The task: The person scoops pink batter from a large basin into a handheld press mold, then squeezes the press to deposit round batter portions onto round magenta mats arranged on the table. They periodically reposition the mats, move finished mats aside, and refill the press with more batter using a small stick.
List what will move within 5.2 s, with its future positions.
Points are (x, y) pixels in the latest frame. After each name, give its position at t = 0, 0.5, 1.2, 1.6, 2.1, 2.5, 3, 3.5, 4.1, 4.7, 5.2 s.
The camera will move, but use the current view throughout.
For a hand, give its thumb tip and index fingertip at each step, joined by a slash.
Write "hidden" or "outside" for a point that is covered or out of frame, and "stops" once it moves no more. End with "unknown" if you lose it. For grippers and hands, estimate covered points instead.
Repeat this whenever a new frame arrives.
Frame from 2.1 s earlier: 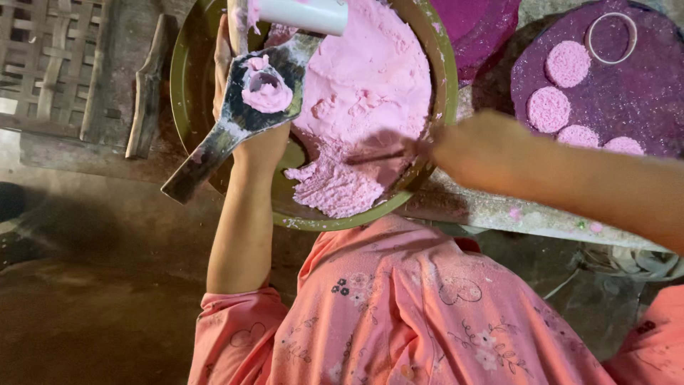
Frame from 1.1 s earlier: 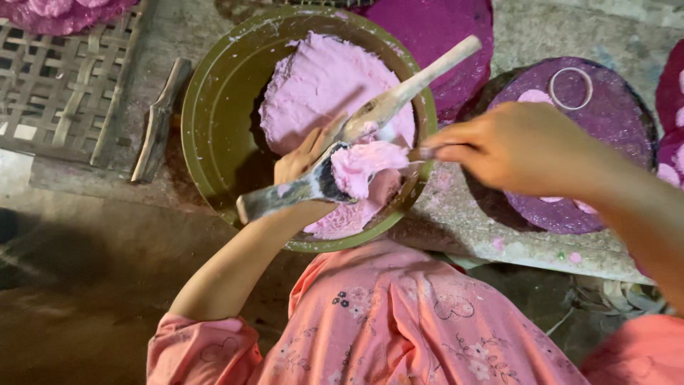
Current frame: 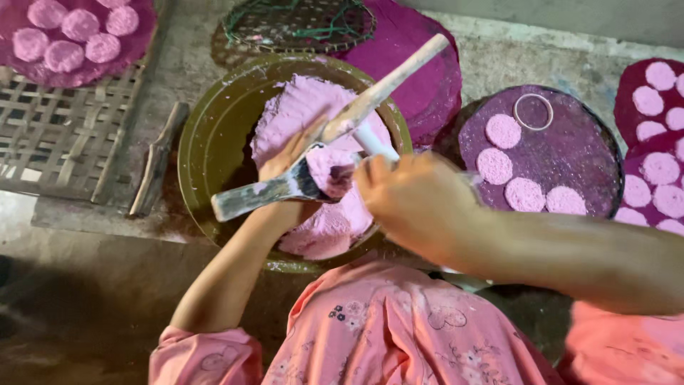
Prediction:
wooden batter press with brass nozzle: (318, 166) (294, 161) (256, 135) (260, 133) (340, 162) (478, 230) (569, 227) (648, 191) (649, 180) (537, 193) (525, 143)
small metal scooping spatula: (351, 171) (352, 166) (320, 179) (322, 167) (310, 194) (302, 215) stops
round tray with purple mesh mat: (541, 160) (541, 160) (541, 160) (541, 160) (541, 160) (541, 160) (541, 160) (506, 169) (506, 166) (555, 150) (555, 150)
left hand: (332, 184)/(315, 130) (317, 175)/(287, 114) (278, 145)/(255, 119) (270, 137)/(238, 93) (329, 206)/(339, 192) (466, 256)/(457, 218) (562, 261)/(556, 229) (479, 99)/(468, 86) (434, 186)/(412, 162) (470, 111)/(521, 84) (441, 99)/(454, 89)
right hand: (392, 194)/(390, 181) (420, 181)/(410, 163) (346, 200)/(331, 172) (342, 186)/(326, 159) (428, 158)/(400, 101) (560, 251)/(592, 211) (657, 290)/(597, 218) (636, 257)/(599, 215) (634, 238)/(600, 204) (595, 209)/(542, 226) (577, 148)/(554, 194)

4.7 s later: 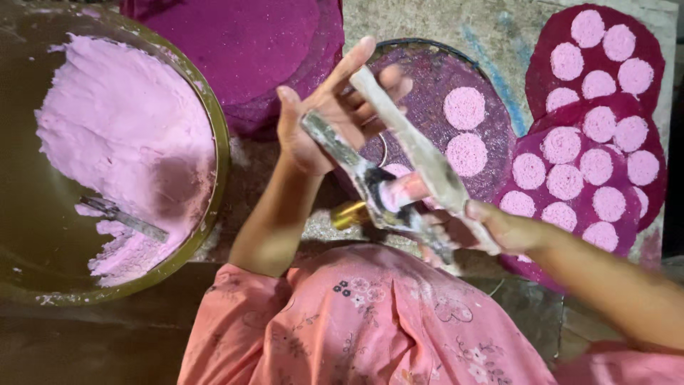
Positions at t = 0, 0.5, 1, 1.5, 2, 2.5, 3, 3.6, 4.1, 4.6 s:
wooden batter press with brass nozzle: (401, 187) (388, 127) (395, 126) (369, 128) (384, 115) (413, 105) (539, 146) (501, 155) (427, 124) (438, 119)
white ring mold: (371, 150) (371, 150) (371, 150) (371, 150) (371, 150) (371, 150) (381, 135) (419, 149) stops
left hand: (285, 97)/(360, 57) (281, 70)/(294, 56) (299, 61)/(312, 57) (271, 52)/(289, 56) (293, 35)/(308, 40) (345, 134)/(341, 87) (369, 166)/(369, 94) (405, 87)/(430, 72) (326, 39)/(361, 64) (347, 34)/(375, 62)
right hand: (470, 200)/(433, 208) (441, 136)/(434, 180) (432, 140)/(441, 175) (409, 143)/(412, 177) (421, 131)/(429, 164) (461, 157)/(429, 152) (572, 208)/(527, 158) (534, 203)/(487, 203) (463, 144)/(464, 178) (466, 137)/(477, 149)

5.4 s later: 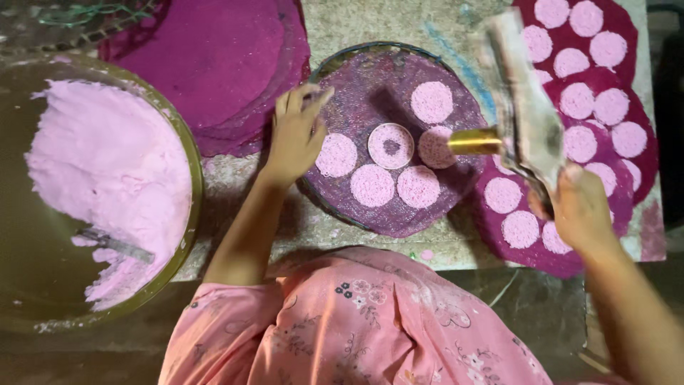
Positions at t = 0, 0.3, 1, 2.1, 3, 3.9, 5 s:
wooden batter press with brass nozzle: (524, 128) (524, 154) (539, 175) (230, 295) (64, 217) (3, 253) (64, 244)
small metal scooping spatula: (118, 245) (118, 245) (118, 245) (118, 245) hidden (154, 225) (131, 204)
left hand: (323, 122)/(337, 94) (311, 144)/(316, 125) (314, 135)/(323, 120) (189, 281)/(194, 258) (135, 221)/(128, 213) (41, 236)/outside (77, 240)/(17, 211)
right hand: (566, 166)/(528, 185) (560, 205)/(507, 195) (553, 224)/(506, 211) (300, 309)/(307, 280) (95, 216)/(73, 200) (177, 212)/(185, 208) (152, 204)/(164, 199)

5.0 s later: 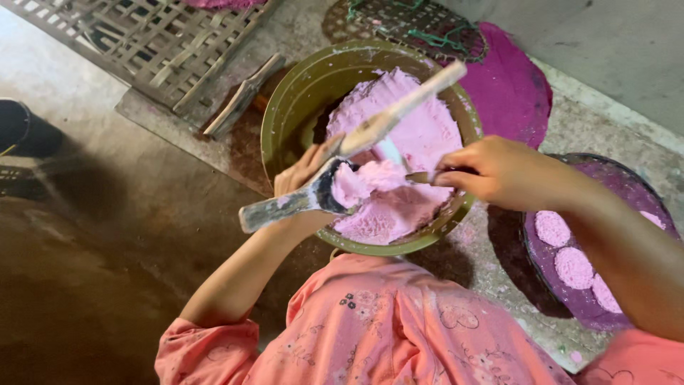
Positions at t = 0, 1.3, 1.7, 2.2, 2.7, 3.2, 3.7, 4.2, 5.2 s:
wooden batter press with brass nozzle: (342, 176) (347, 155) (314, 120) (304, 103) (479, 203) (567, 297) (660, 266) (635, 240) (644, 253)
small metal scooping spatula: (417, 178) (379, 168) (368, 167) (373, 168) (361, 202) stops
left hand: (348, 178)/(340, 138) (348, 166)/(355, 143) (334, 136)/(313, 98) (314, 117)/(286, 79) (438, 236)/(448, 214) (541, 306)/(555, 293) (659, 236)/outside (597, 156)/(610, 159) (545, 237)/(578, 216)
right hand: (439, 186)/(431, 186) (410, 188)/(409, 175) (387, 187)/(373, 155) (387, 187)/(370, 166) (582, 182)/(537, 125) (603, 333)/(642, 304) outside/(641, 303) (664, 281)/(627, 308) (674, 304)/(618, 297)

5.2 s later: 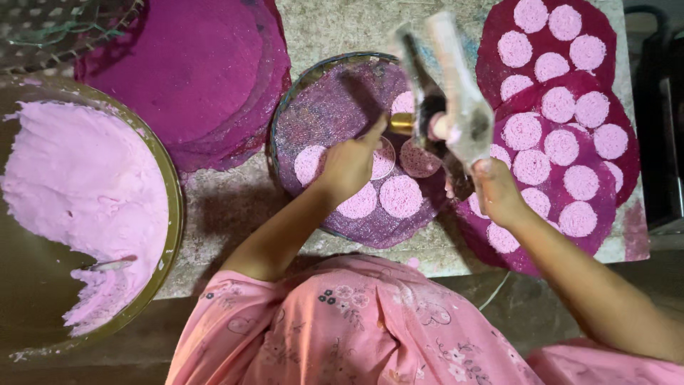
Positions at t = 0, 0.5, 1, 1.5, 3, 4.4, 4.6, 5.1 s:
wooden batter press with brass nozzle: (447, 123) (504, 180) (519, 179) (517, 178) (385, 152) (367, 124) (356, 121) (365, 130)
white ring mold: (375, 157) (376, 157) (382, 159) (327, 137) stops
left hand: (365, 154)/(381, 117) (359, 175)/(375, 151) (376, 180)/(357, 117) (307, 103)/(286, 66) (275, 83)/(319, 84) (278, 74)/(296, 87) (271, 63)/(290, 78) (279, 85)/(310, 81)
right hand: (479, 164)/(451, 173) (517, 238)/(481, 188) (530, 237)/(489, 194) (531, 239)/(490, 192) (432, 164)/(424, 198) (397, 142)/(418, 165) (388, 136)/(402, 150) (401, 162)/(395, 157)

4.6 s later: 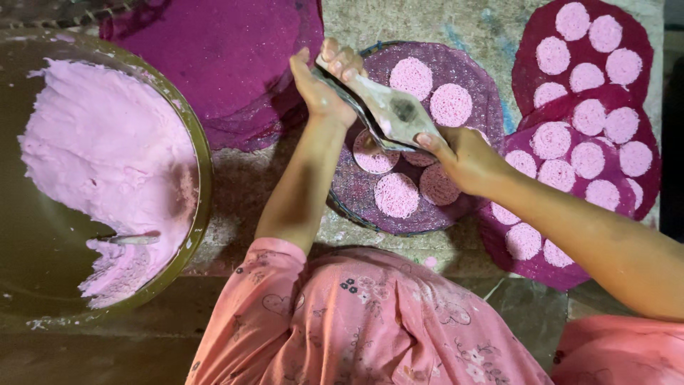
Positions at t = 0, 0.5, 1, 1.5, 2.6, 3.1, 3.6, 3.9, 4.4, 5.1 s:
wooden batter press with brass nozzle: (390, 113) (398, 123) (508, 145) (520, 158) (333, 317) (141, 270) (7, 245) (28, 253) (35, 246) (89, 208)
small metal scooping spatula: (128, 240) (128, 240) (128, 240) (128, 240) (128, 240) (136, 231) (143, 225) (152, 208) (167, 236) (49, 232)
white ring mold: (375, 151) (375, 151) (375, 149) (373, 132) (372, 103) stops
left hand: (308, 44)/(327, 62) (315, 68)/(345, 67) (372, 177)/(377, 116) (373, 162)/(372, 99) (319, 307)/(336, 285) (119, 283)/(147, 263) (49, 239)/(6, 226) (60, 225)/outside (63, 220)/(6, 213) (121, 221)/(62, 181)
right hand: (422, 132)/(431, 147) (434, 159)/(423, 154) (519, 202)/(478, 179) (532, 213)/(498, 183) (393, 342)/(394, 286) (286, 250)/(283, 223) (177, 211)/(171, 202) (196, 198)/(197, 194) (209, 234)/(206, 224) (115, 214)/(113, 202)

